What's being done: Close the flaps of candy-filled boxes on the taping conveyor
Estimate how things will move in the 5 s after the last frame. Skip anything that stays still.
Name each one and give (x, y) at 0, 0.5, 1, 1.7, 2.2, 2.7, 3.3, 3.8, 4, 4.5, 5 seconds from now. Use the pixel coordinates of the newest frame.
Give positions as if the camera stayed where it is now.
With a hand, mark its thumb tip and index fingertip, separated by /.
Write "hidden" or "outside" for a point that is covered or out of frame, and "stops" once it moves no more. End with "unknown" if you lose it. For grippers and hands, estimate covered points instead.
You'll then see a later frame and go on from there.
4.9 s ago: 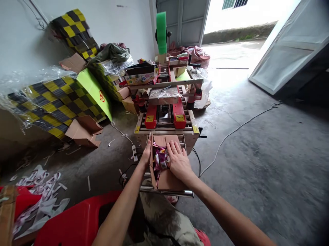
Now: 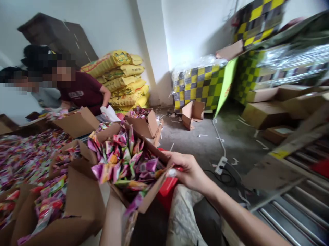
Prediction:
cardboard box of candy: (129, 167) (328, 234) outside outside outside outside outside outside outside outside outside
right hand: (164, 172)/(169, 176) outside unknown

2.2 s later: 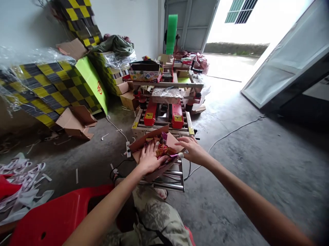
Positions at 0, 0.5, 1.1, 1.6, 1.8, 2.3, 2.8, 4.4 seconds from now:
cardboard box of candy: (157, 153) (160, 160) (160, 155) (160, 156) (157, 156) (159, 157) (160, 157) (160, 160)
left hand: (167, 155)/(158, 142) (176, 157)/(171, 139) (170, 148)/(168, 138) (170, 145)/(165, 141) (165, 143)/(164, 140) (160, 134)/(163, 128) unknown
right hand: (179, 152)/(174, 144) (181, 148)/(178, 137) (182, 146)/(180, 135) (182, 147)/(181, 137) (170, 147)/(173, 137) (158, 151)/(163, 139) (159, 155)/(158, 143) (158, 156)/(161, 142)

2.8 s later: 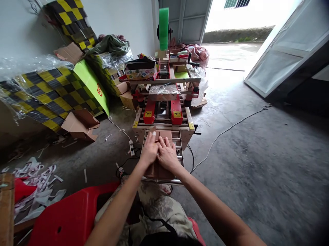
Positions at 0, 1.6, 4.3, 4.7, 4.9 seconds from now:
cardboard box of candy: hidden hidden (135, 169) (154, 158) (157, 155)

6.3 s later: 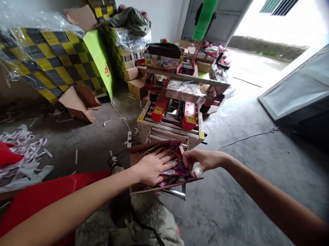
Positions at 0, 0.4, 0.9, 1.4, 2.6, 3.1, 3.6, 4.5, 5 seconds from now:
cardboard box of candy: (162, 167) (158, 165) (156, 166) (168, 171) (165, 159) hidden hidden hidden hidden
cardboard box of candy: hidden hidden hidden hidden hidden hidden hidden (110, 184) (159, 165)
left hand: (168, 178)/(177, 165) (167, 173)/(174, 165) (171, 169)/(173, 153) (150, 160)/(148, 142) (161, 144)/(160, 134) outside outside (150, 208)/(151, 190) (184, 198)/(197, 181)
right hand: (195, 178)/(189, 168) (180, 174)/(175, 171) (180, 158)/(181, 147) (174, 159)/(175, 145) (158, 188)/(164, 157) unknown

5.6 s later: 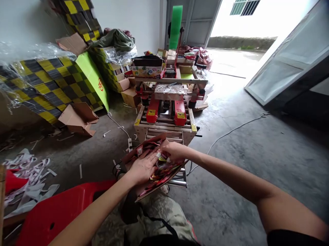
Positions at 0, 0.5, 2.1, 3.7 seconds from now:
cardboard box of candy: (154, 167) (151, 165) (160, 166) (171, 163)
left hand: (157, 169)/(162, 154) (154, 163)/(159, 156) (158, 156)/(154, 144) (159, 158)/(153, 145)
right hand: (169, 160)/(165, 157) (176, 162)/(166, 156) (160, 163)/(163, 142) (171, 163)/(169, 163)

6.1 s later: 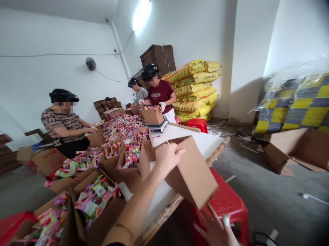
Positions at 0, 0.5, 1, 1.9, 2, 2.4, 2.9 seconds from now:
cardboard box of candy: (186, 169) outside hidden hidden hidden hidden hidden

